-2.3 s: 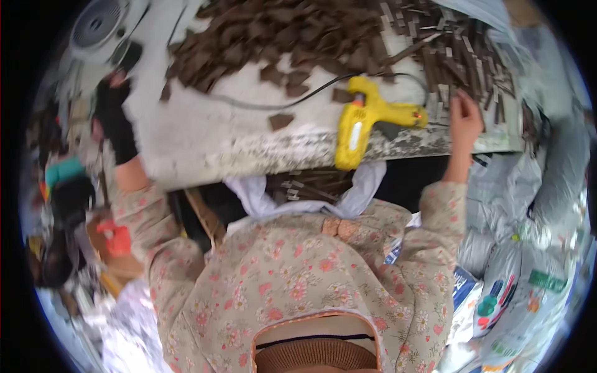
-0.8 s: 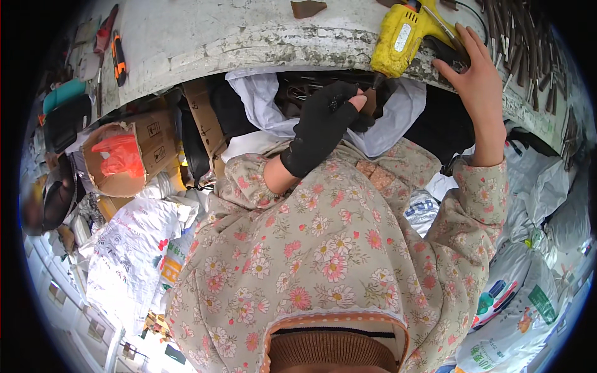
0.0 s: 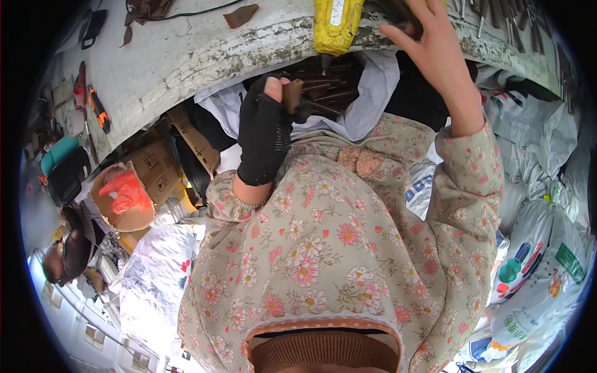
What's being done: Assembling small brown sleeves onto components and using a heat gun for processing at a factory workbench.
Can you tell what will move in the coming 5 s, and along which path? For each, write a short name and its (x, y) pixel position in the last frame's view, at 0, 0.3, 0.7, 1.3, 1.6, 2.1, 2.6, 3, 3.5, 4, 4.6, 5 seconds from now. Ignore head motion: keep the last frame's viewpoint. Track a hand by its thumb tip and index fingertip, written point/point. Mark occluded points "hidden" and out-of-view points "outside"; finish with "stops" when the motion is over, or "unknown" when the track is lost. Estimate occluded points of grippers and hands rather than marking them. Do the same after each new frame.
yellow glue gun: (343, 11) outside stops
small brown sleeve: (292, 95) (287, 104) (298, 115) hidden hidden hidden hidden hidden hidden hidden hidden hidden
brown rod with metal tip: (403, 14) (366, 114) (368, 139) (335, 149) (328, 131) hidden hidden hidden hidden hidden hidden hidden
small brown sleeve: (241, 16) (241, 16) (241, 16) (241, 16) (241, 16) (241, 16) (276, 57) (304, 94) (328, 92) (330, 86) (307, 96) (305, 104)
brown rod with metal tip: hidden hidden hidden hidden hidden hidden hidden outside outside outside (386, 40) (366, 128)
left hand: (271, 79)/(287, 84) (270, 80)/(286, 100) (289, 89)/(297, 104) (305, 148)/(298, 137) (287, 144)/(277, 145) (267, 44)/(261, 22) (235, 22)/(232, 8) (298, 98)/(294, 87) (325, 97)/(322, 85) (326, 93)/(325, 81) (285, 76)/(308, 83) (283, 72)/(296, 91)
right hand: (388, 29)/outside (380, 130)/(363, 99) (386, 152)/(364, 125) (342, 161)/(332, 142) (328, 140)/(317, 123) (350, 100)/(345, 89) outside outside (391, 21)/outside (397, 15)/outside (397, 60)/(386, 28) (381, 144)/(361, 119)

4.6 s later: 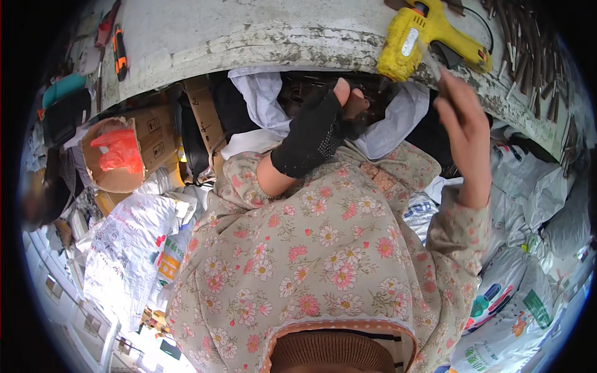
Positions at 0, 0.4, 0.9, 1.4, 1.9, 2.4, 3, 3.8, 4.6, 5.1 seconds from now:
small brown sleeve: (354, 106) (351, 113) (348, 141) hidden hidden hidden hidden hidden hidden hidden
brown rod with metal tip: (440, 82) (407, 155) (398, 177) (364, 170) (332, 88) hidden hidden hidden hidden hidden
small brown sleeve: hidden hidden hidden hidden hidden hidden (302, 67) (376, 105) (363, 106) (348, 114)
brown rod with metal tip: hidden hidden hidden hidden hidden hidden hidden (466, 44) (450, 59) (401, 149)
left hand: (344, 81)/(359, 94) (345, 77)/(351, 99) (347, 111)/(349, 125) (338, 161)/(334, 152) (331, 129)/(329, 120) outside (317, 70)/(313, 60) (373, 108)/(373, 101) (349, 92)/(355, 92) (341, 77)/(348, 105)
right hand: (443, 102)/(445, 72) (414, 172)/(406, 146) (406, 190)/(394, 165) (366, 179)/(363, 160) (350, 108)/(337, 94) (424, 131)/(422, 117) (501, 30)/(508, 28) (445, 61)/(468, 34) (446, 81)/(455, 54) (407, 163)/(398, 136)

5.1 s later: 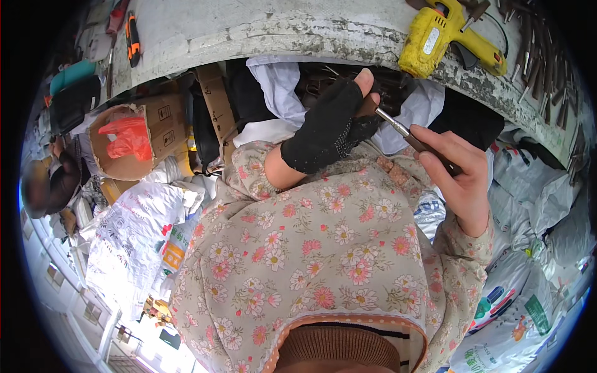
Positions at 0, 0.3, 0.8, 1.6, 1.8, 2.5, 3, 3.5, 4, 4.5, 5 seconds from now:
small brown sleeve: (367, 107) (361, 120) (336, 117) hidden hidden hidden hidden hidden hidden hidden hidden
brown rod with metal tip: (418, 143) (413, 150) (390, 142) hidden hidden hidden hidden hidden hidden hidden hidden
small brown sleeve: hidden hidden hidden hidden hidden (376, 72) (391, 100) (391, 101) (371, 101) (379, 124) hidden
brown rod with metal tip: (475, 15) (475, 15) (475, 15) (475, 15) (475, 15) (511, 66) (478, 49) (480, 48) (422, 144) (423, 159) (384, 136)
left hand: (361, 71)/(367, 98) (361, 90)/(366, 92) (349, 129)/(354, 111) (336, 102)/(337, 86) (332, 99)/(332, 81) (364, 69)/(364, 58) (383, 102)/(383, 92) (380, 103)/(381, 95) (363, 73)/(364, 90) (379, 96)/(379, 93) (353, 121)/(360, 107)
right hand: (423, 157)/(416, 130) (420, 161)/(408, 135) (392, 136)/(370, 125) (483, 80)/(481, 70) (497, 31)/(493, 14) (499, 62)/(508, 52) (462, 63)/(482, 33) (467, 61)/(479, 31) (429, 163)/(422, 131) (424, 169)/(413, 142) (381, 142)/(373, 122)

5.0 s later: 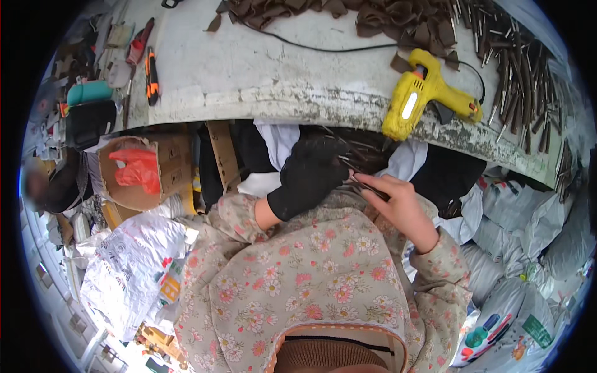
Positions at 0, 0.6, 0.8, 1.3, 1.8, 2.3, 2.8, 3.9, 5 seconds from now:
small brown sleeve: hidden hidden (369, 45) (370, 160) (379, 154) (375, 155) (360, 163) hidden hidden
brown rod with metal tip: hidden hidden hidden (503, 92) (454, 96) (456, 98) (402, 200) hidden hidden
left hand: (345, 176)/(350, 165) (359, 36)/(363, 22) (359, 56)/(358, 44) (363, 162)/(364, 150) (370, 156)/(372, 148) (366, 157)/(368, 150) (356, 135)/(357, 150) (354, 156)/(362, 149) (344, 145)/(345, 141)
right hand: (368, 194)/(362, 177) (400, 177)/(394, 167) (491, 106)/(495, 100) (510, 84)/(504, 70) (440, 113)/(458, 80) (447, 110)/(456, 81) (408, 210)/(402, 186) (368, 179)/(362, 163) (504, 94)/(506, 89)

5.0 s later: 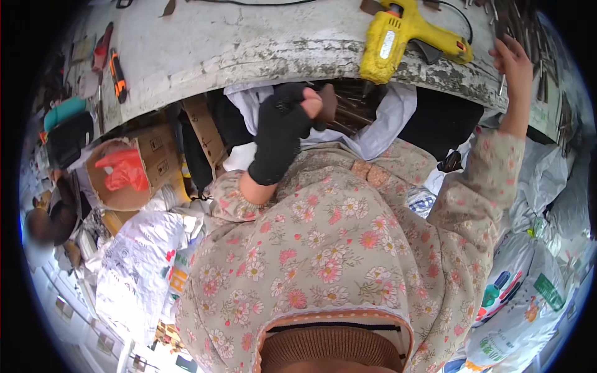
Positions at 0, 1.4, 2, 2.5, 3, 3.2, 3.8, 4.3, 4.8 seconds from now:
small brown sleeve: (326, 103) (350, 111) (344, 134) (331, 130) hidden hidden hidden hidden hidden
brown rod with metal tip: (500, 35) (423, 72) (390, 161) (379, 146) hidden hidden hidden hidden hidden
small brown sleeve: (371, 7) (371, 7) (371, 7) (371, 7) (371, 7) (361, 16) (327, 51) (352, 113) (359, 108)
brown rod with metal tip: hidden hidden hidden hidden hidden hidden hidden (451, 42) (431, 39)
left hand: (317, 99)/(319, 96) (340, 96)/(343, 100) (338, 97)/(343, 109) (339, 130)/(340, 122) (360, 96)/(359, 81) (362, 20)/(373, 7) (319, 59)/(319, 47) (344, 115)/(343, 107) (354, 109)/(356, 103)
right hand: (494, 42)/(496, 38) (416, 88)/(421, 55) (400, 172)/(385, 145) (379, 154)/(368, 129) (353, 116)/(349, 100) (362, 119)/(357, 101) (495, 39)/(502, 40) (438, 46)/(454, 24) (428, 56)/(432, 21)

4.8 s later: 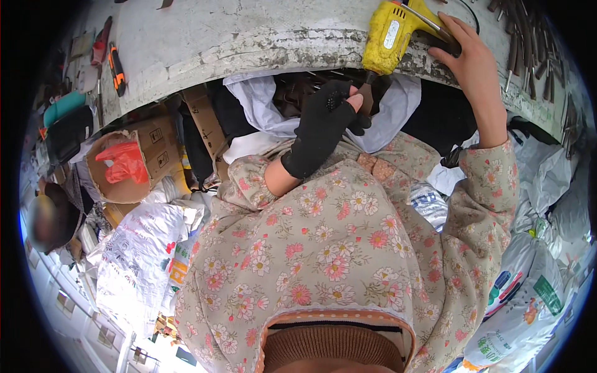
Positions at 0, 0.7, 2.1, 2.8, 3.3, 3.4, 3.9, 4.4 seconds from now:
small brown sleeve: (365, 99) (347, 106) hidden hidden hidden hidden hidden hidden
brown rod with metal tip: (438, 31) (401, 136) (354, 109) hidden hidden hidden hidden hidden
small brown sleeve: hidden hidden hidden (358, 2) (339, 88) (353, 103) (367, 99) (365, 101)
brown rod with metal tip: hidden hidden hidden hidden (512, 68) (493, 65) (452, 32) (449, 37)
left hand: (359, 100)/(362, 94) (337, 75)/(347, 96) (336, 83)/(337, 71) outside (338, 96)/(334, 72) (345, 108)/(343, 89) (362, 101)/(361, 94) (353, 98)/(355, 88)
right hand: (435, 47)/(440, 12) (412, 151)/(403, 121) (356, 118)/(350, 99) (512, 66)/(519, 67) (518, 66)/(510, 54) (504, 58)/(496, 42) (436, 47)/(452, 17) (442, 51)/(451, 25)

